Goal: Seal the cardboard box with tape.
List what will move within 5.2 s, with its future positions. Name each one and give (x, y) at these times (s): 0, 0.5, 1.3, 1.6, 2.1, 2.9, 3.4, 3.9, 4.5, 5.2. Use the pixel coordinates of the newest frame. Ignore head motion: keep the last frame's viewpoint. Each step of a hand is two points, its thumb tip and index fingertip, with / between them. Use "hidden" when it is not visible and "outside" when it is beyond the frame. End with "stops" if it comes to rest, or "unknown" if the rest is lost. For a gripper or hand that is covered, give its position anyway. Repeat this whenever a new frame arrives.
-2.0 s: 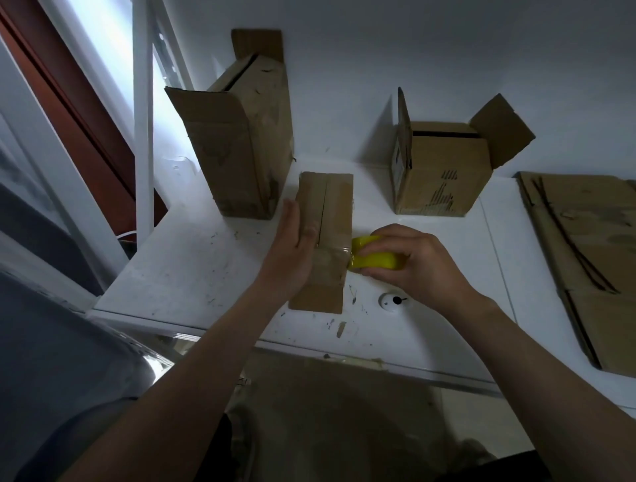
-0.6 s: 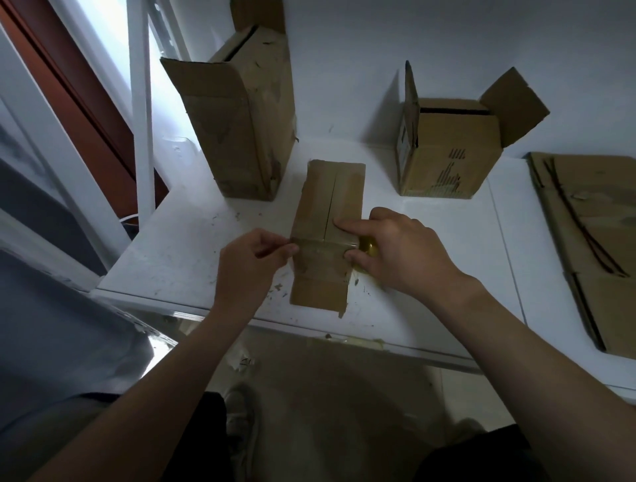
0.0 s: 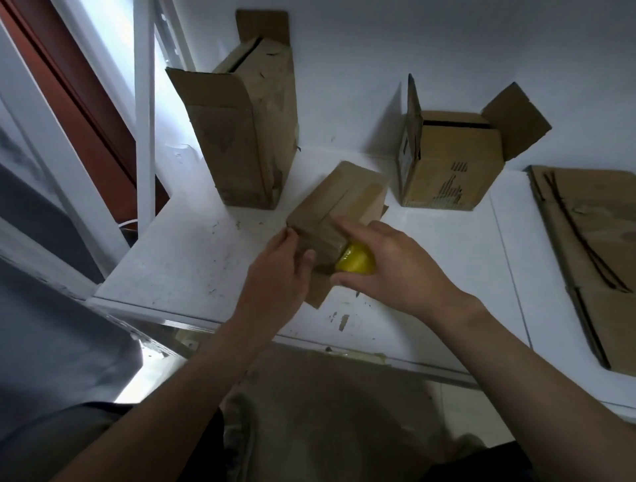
yellow tape roll: (356, 259) (355, 255) (356, 249) (355, 251) (347, 275) (328, 283) (332, 282) (333, 282) (332, 282) (333, 288)
small white and pink box cutter: hidden hidden hidden hidden hidden hidden (403, 295) (388, 270) (379, 222) (351, 215)
left hand: (312, 250)/(300, 230) (319, 230)/(319, 211) (340, 230)/(314, 219) (334, 242)/(309, 218) (318, 253)/(300, 222) (305, 233)/(284, 219) (329, 258)/(309, 254) (327, 258)/(306, 248) (327, 263)/(311, 250) (330, 268)/(314, 251)
right hand: (332, 277)/(334, 215) (342, 281)/(348, 231) (339, 263)/(348, 230) (335, 257)/(346, 226) (333, 278)/(336, 239) (336, 278)/(325, 249) (393, 310)/(393, 286) (374, 272)/(390, 267) (373, 224)/(373, 234) (335, 214)/(331, 210)

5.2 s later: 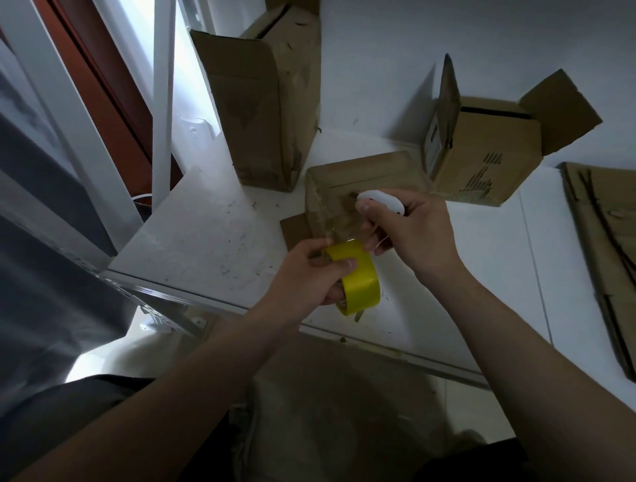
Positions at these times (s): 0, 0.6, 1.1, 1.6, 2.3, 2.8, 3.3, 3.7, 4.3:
yellow tape roll: (353, 277) (359, 284) (364, 289) (366, 290) (362, 290) (321, 290) (284, 263) (281, 264) (280, 267)
small white and pink box cutter: (381, 203) (352, 226) (351, 236) (350, 237) (379, 239) (388, 280) (381, 264) stops
left hand: (352, 256)/(334, 238) (349, 251)/(338, 245) (355, 254)/(342, 246) (355, 253)/(345, 249) (357, 264)/(342, 249) (327, 259)/(318, 244) (291, 235)/(278, 217) (286, 236)/(276, 218) (285, 242)/(275, 224)
right hand: (362, 200)/(359, 195) (345, 235)/(338, 226) (343, 245)/(338, 236) (342, 249)/(339, 238) (374, 245)/(382, 245) (385, 290)/(388, 284) (334, 206)/(337, 180) (330, 233)/(328, 187) (305, 222)/(326, 192)

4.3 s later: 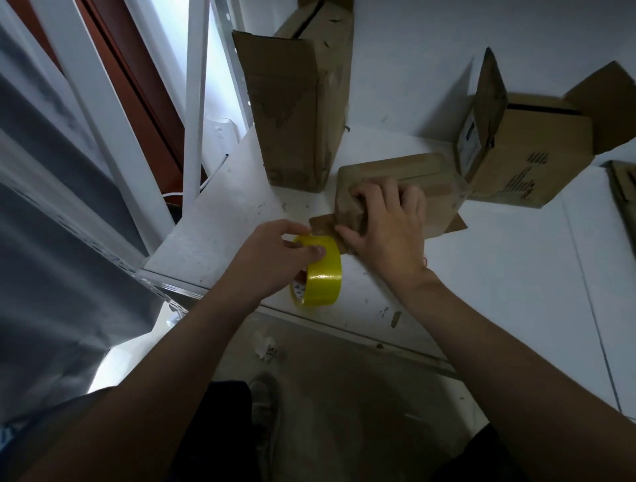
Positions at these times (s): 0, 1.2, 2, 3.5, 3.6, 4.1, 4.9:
small narrow cardboard box: (397, 194) (400, 195) (437, 207) (432, 237) stops
yellow tape roll: (317, 270) (360, 248) (387, 246) (552, 254) (560, 251) (584, 275) (567, 267)
left hand: (323, 245)/(311, 226) (372, 223)/(354, 204) (398, 228)/(385, 204) (547, 188)/(546, 189) (529, 199)/(538, 198) (522, 216)/(520, 221) (413, 211)/(406, 217)
right hand: (340, 224)/(362, 193) (472, 208)/(455, 198) (450, 227)/(485, 196) (502, 262)/(525, 208) (514, 269)/(540, 209) (537, 299)/(585, 201) (541, 292)/(536, 259)

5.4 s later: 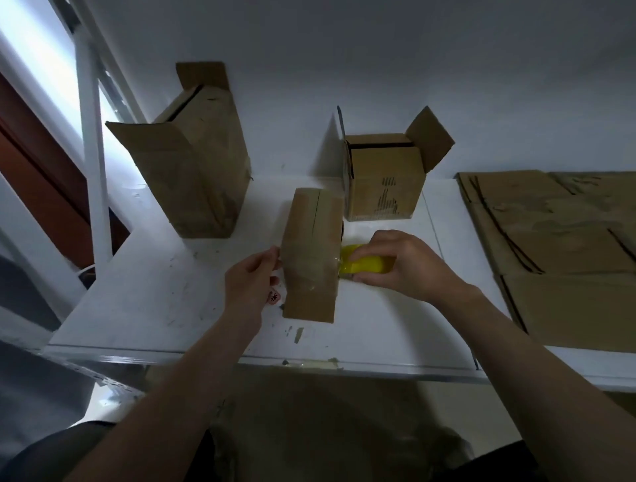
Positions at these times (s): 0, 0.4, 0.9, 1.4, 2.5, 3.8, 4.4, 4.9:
small narrow cardboard box: (312, 252) (313, 248) (312, 230) (314, 245) (316, 253) (316, 221) (312, 223) (323, 215)
yellow tape roll: (363, 260) (357, 261) (361, 257) (355, 256) (355, 259) (340, 267) (330, 260) (327, 287)
left hand: (272, 248)/(277, 252) (273, 240)/(285, 257) (364, 275)/(351, 236) (308, 216)/(292, 201) (298, 268)/(291, 231) (319, 248)/(300, 220) (320, 257)/(301, 222) (327, 253)/(289, 199)
right hand: (355, 280)/(349, 258) (346, 273)/(342, 256) (344, 270)/(338, 252) (343, 273)/(341, 254) (336, 276)/(330, 236) (328, 280)/(337, 249) (321, 270)/(330, 260) (324, 258)/(327, 179)

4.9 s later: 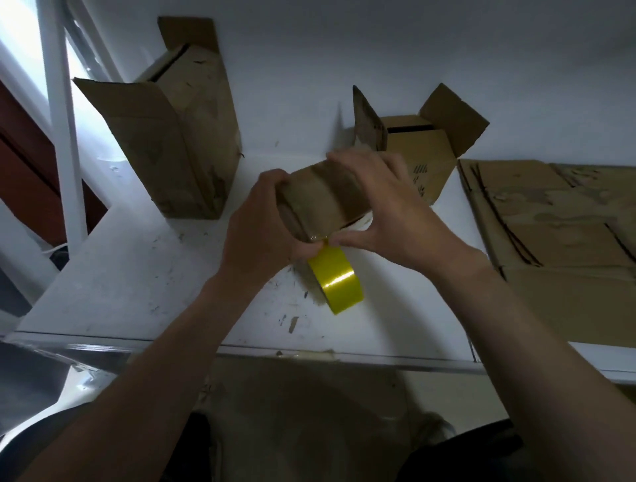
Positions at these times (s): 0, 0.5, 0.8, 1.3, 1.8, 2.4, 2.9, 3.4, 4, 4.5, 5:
small narrow cardboard box: (326, 199) (327, 200) (330, 186) (307, 191) (302, 185) (303, 186) (300, 185) (305, 195) stops
yellow tape roll: (335, 279) (290, 275) (269, 233) (271, 270) (271, 270) (302, 272) (277, 248) (273, 277) (268, 270) (264, 276) (257, 274)
small white and pink box cutter: (263, 280) (263, 280) (229, 268) (208, 236) (278, 225) (329, 223) (333, 221) (331, 222) (331, 208) (332, 205) (317, 235)
left hand: (329, 240)/(288, 180) (276, 231)/(258, 195) (247, 275)/(234, 259) (220, 229)/(211, 215) (281, 218)/(277, 210) (309, 228)/(296, 231) (319, 240)/(300, 211) (291, 230)/(281, 222) (287, 212)/(285, 211) (285, 217)/(285, 225) (283, 215)/(283, 220)
right hand: (326, 245)/(332, 159) (322, 238)/(332, 150) (322, 206)/(347, 147) (318, 239)/(340, 190) (331, 225)/(325, 203) (331, 211)/(326, 218) (320, 219)/(335, 204) (317, 222)/(333, 200) (323, 210)/(320, 196) (327, 205)/(331, 188) (311, 234)/(317, 218)

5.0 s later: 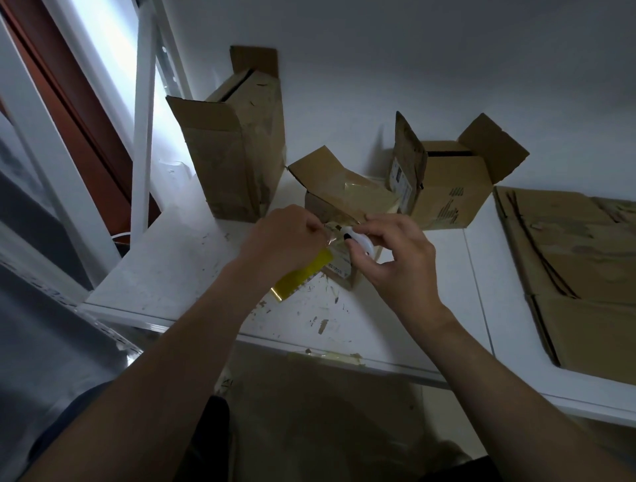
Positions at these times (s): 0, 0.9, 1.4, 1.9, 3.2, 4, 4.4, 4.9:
small narrow cardboard box: (346, 209) (345, 213) (349, 221) (336, 216) (351, 216) (328, 189) (338, 211) (322, 185)
yellow tape roll: (302, 272) (293, 273) (294, 293) (293, 255) (307, 222) (289, 215) (299, 239) (283, 221)
small white and pink box cutter: (360, 241) (362, 266) (383, 313) (367, 300) stops
left hand: (326, 223)/(325, 228) (314, 226)/(314, 232) (314, 247)/(310, 246) (295, 211)/(292, 211) (321, 206)/(292, 182) (317, 213)/(282, 180) (310, 228)/(298, 208) (283, 222)/(283, 194)
right hand: (352, 242)/(358, 228) (353, 266)/(362, 262) (386, 305)/(383, 303) (341, 237)/(351, 196) (371, 196)/(375, 175) (360, 216)/(371, 160) (369, 256)/(342, 218) (333, 234)/(323, 199)

